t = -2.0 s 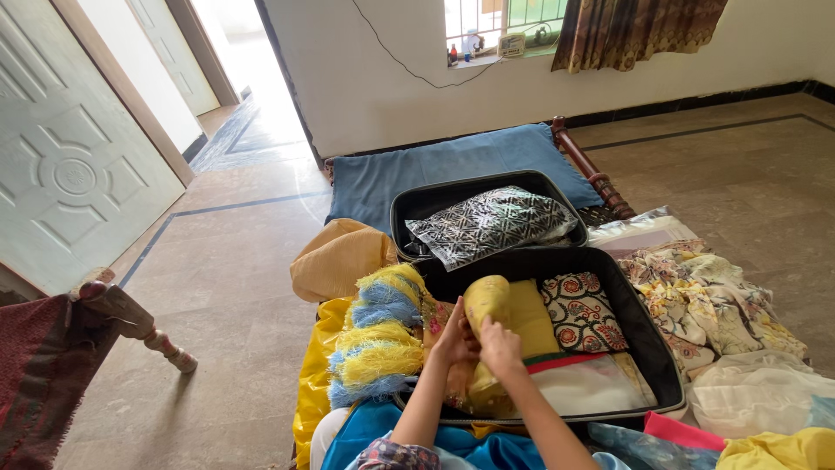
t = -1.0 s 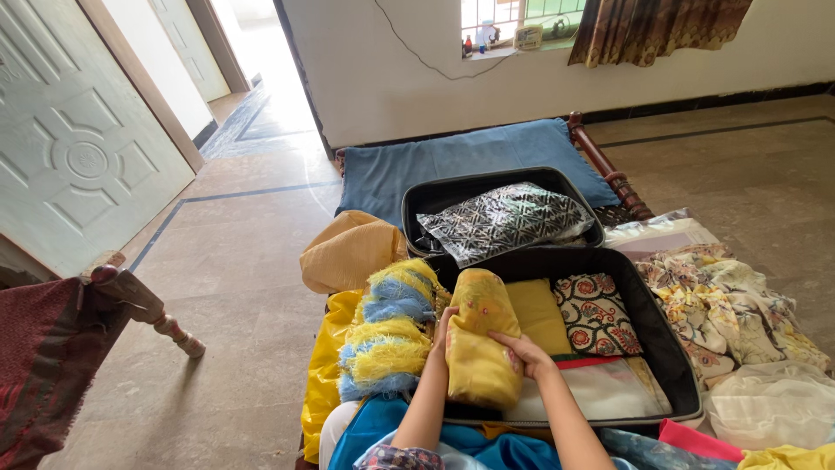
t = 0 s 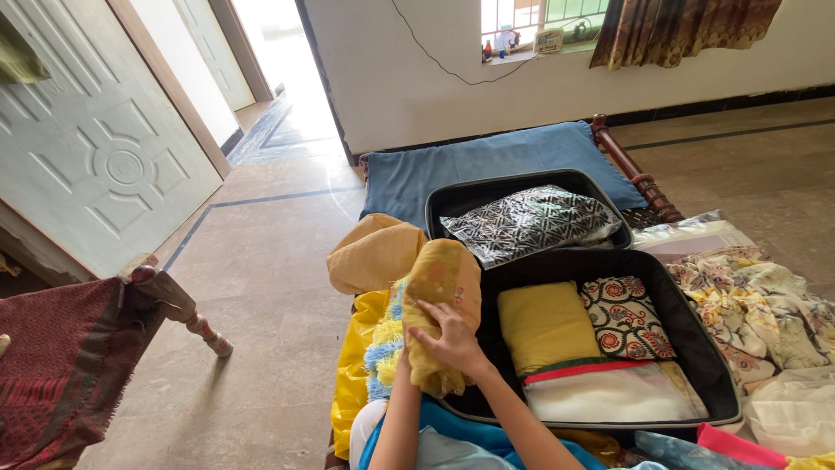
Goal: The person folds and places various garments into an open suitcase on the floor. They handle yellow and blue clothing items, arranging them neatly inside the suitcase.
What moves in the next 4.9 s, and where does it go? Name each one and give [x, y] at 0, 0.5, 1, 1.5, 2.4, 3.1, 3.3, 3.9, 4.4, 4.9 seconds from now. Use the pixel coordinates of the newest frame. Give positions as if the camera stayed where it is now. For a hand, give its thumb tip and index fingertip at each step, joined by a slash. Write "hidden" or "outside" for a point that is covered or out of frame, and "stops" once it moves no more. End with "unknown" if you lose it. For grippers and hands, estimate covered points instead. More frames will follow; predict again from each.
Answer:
yellow and peach garment with blue-yellow fringe: [441, 313] [454, 316] [494, 321] [494, 335] [502, 327] [536, 298] [547, 288] [559, 259] [559, 313] [551, 314]
left hand: [412, 299]/[438, 289] [429, 301]/[453, 297] [483, 288]/[508, 289] [470, 298]/[493, 303] [481, 320]/[489, 320] [518, 340]/[526, 357] [546, 359]/[566, 373] [503, 264]/[535, 264] [501, 297]/[530, 306] [487, 296]/[518, 303]
right hand: [414, 329]/[422, 302] [485, 304]/[458, 299] [519, 305]/[497, 308] [504, 324]/[494, 338] [554, 305]/[515, 306] [599, 299]/[563, 270] [612, 289]/[579, 262] [618, 260]/[593, 237] [618, 313]/[597, 292] [620, 309]/[605, 313]

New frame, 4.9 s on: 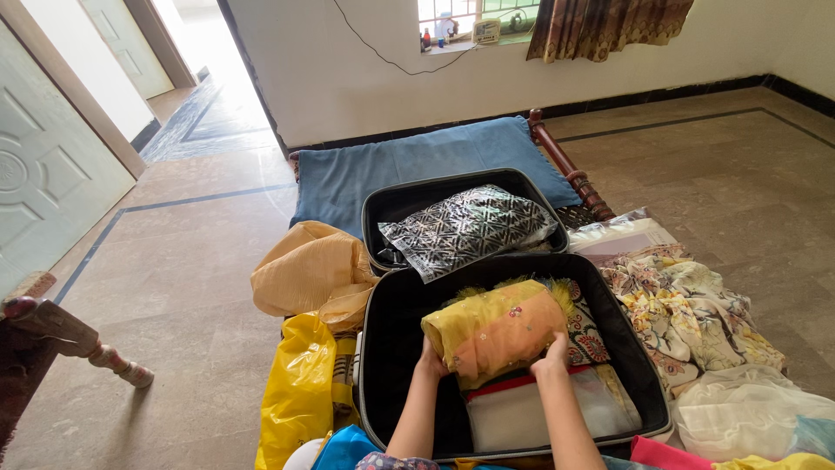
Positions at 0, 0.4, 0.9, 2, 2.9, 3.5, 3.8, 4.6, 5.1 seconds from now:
yellow and peach garment with blue-yellow fringe: [496, 330] [492, 329] [494, 322] [416, 337] [416, 353] [414, 354] [418, 358] [414, 351] [411, 357]
left hand: [429, 315]/[463, 320] [427, 316]/[455, 320] [456, 333]/[465, 333] [410, 362]/[420, 347] [438, 384]/[418, 321] [449, 394]/[421, 331] [407, 327]/[408, 312] [426, 322]/[423, 302] [423, 333]/[409, 305]
right hand: [563, 322]/[549, 324] [543, 307]/[549, 322] [538, 295]/[529, 298] [433, 302]/[432, 302] [422, 317]/[427, 317] [419, 323]/[446, 306] [420, 356]/[440, 311] [414, 369]/[421, 324] [409, 399]/[418, 342]

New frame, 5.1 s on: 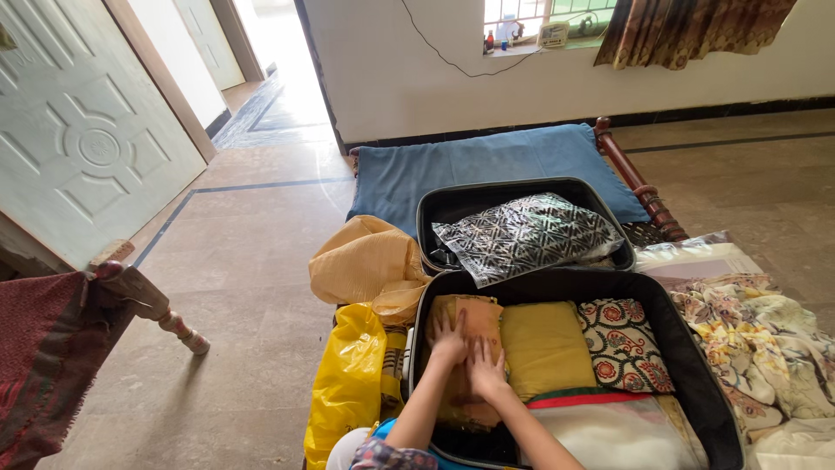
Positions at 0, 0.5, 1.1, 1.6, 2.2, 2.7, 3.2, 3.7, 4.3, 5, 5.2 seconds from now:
yellow and peach garment with blue-yellow fringe: [465, 358] [468, 353] [466, 359] [472, 369] [478, 378] stops
plain yellow garment: hidden hidden hidden outside outside outside outside outside outside [532, 338] [528, 337]
left hand: [475, 335]/[463, 306] [468, 373]/[462, 313] [473, 371]/[461, 336] [477, 404]/[458, 359] [613, 426]/[608, 416] outside outside outside [604, 342]/[622, 335] [462, 285]/[482, 275] [481, 300]/[490, 291]
right hand: [457, 399]/[469, 344] [468, 402]/[453, 363] [457, 424]/[462, 377] [473, 434]/[478, 410] [617, 467]/[616, 436] outside outside outside [617, 369]/[625, 333] [571, 325]/[572, 319] [573, 310]/[583, 290]

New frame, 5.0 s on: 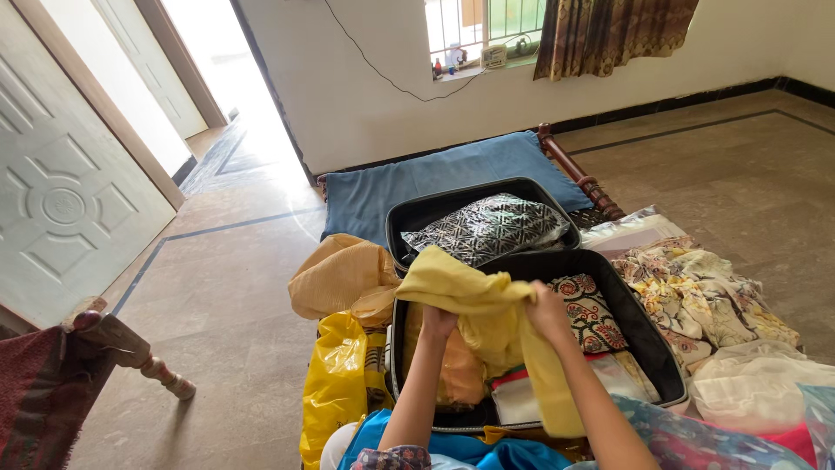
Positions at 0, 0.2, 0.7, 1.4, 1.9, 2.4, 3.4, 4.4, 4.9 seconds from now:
plain yellow garment: [485, 307] [483, 307] [477, 319] [467, 326] [484, 357] [490, 317] [513, 335] [511, 325] [477, 326]
left hand: [429, 280]/[445, 269] [446, 291]/[454, 282] [428, 319]/[417, 305] [412, 321]/[422, 308] [472, 340]/[477, 338] [424, 326]/[424, 313] [488, 366]/[492, 367] [489, 350]/[463, 312] [407, 328]/[415, 319]
right hand: [524, 299]/[525, 294] [524, 286]/[529, 268] [517, 342]/[525, 310] [510, 339]/[515, 311] [513, 355]/[505, 329] [546, 332]/[553, 312] [507, 318]/[509, 328] [488, 360]/[474, 342] [498, 353]/[493, 337]

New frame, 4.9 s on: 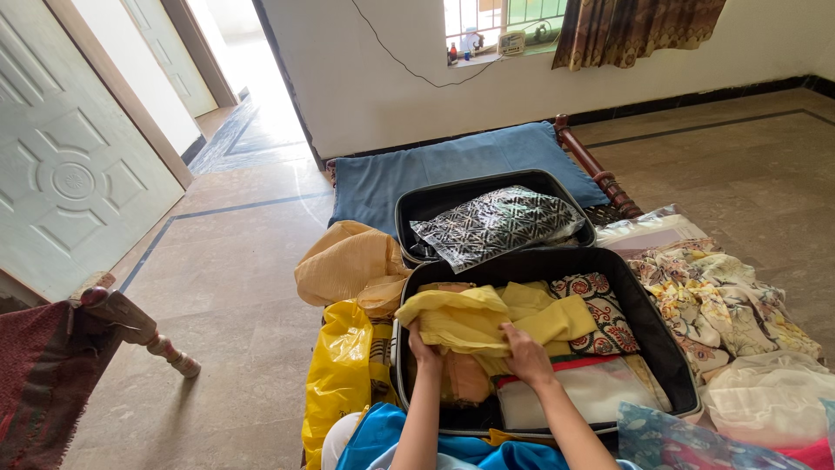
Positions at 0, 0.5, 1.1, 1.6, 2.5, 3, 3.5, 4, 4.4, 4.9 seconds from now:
plain yellow garment: [485, 321] [495, 322] [495, 318] [489, 320] [492, 319] [491, 301] [473, 317] [484, 321] [479, 320] [486, 321]
left hand: [413, 319]/[422, 310] [463, 315]/[428, 296] [441, 318]/[440, 310] [485, 339]/[481, 313] [431, 313]/[425, 303] [411, 274]/[413, 265] [359, 313]/[369, 292] [421, 310]/[404, 295] [491, 359]/[500, 337] [483, 361]/[492, 346]
right hand: [505, 348]/[500, 331] [521, 330]/[522, 317] [498, 352]/[502, 336] [502, 332]/[500, 326] [512, 356]/[518, 346] [575, 323]/[582, 324] [582, 344]/[580, 337] [611, 338]/[620, 326] [599, 333]/[607, 333] [613, 344]/[615, 345]

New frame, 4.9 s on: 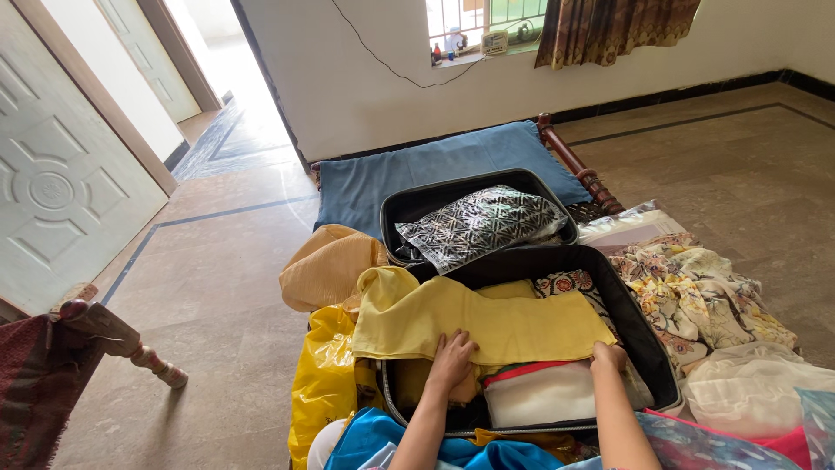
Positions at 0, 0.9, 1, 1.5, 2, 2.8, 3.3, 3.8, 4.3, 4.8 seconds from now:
plain yellow garment: [470, 321] [430, 319] [430, 319] [432, 320] [430, 319] [431, 320] [471, 322] [474, 321] [462, 319] [462, 320]
left hand: [467, 362]/[475, 346] [445, 314]/[458, 321] [450, 322]/[455, 323] [453, 344]/[455, 322] [447, 329]/[441, 316] [452, 340]/[451, 320] [485, 376]/[484, 351] [492, 370]/[486, 359] stops
right hand: [595, 341]/[597, 341] [456, 339]/[454, 328] [458, 343]/[459, 329] [495, 330]/[521, 321] [497, 329]/[515, 321] [508, 329]/[516, 327] [588, 321]/[594, 314] [566, 310]/[570, 305] [500, 339]/[504, 326] [538, 318]/[536, 323]

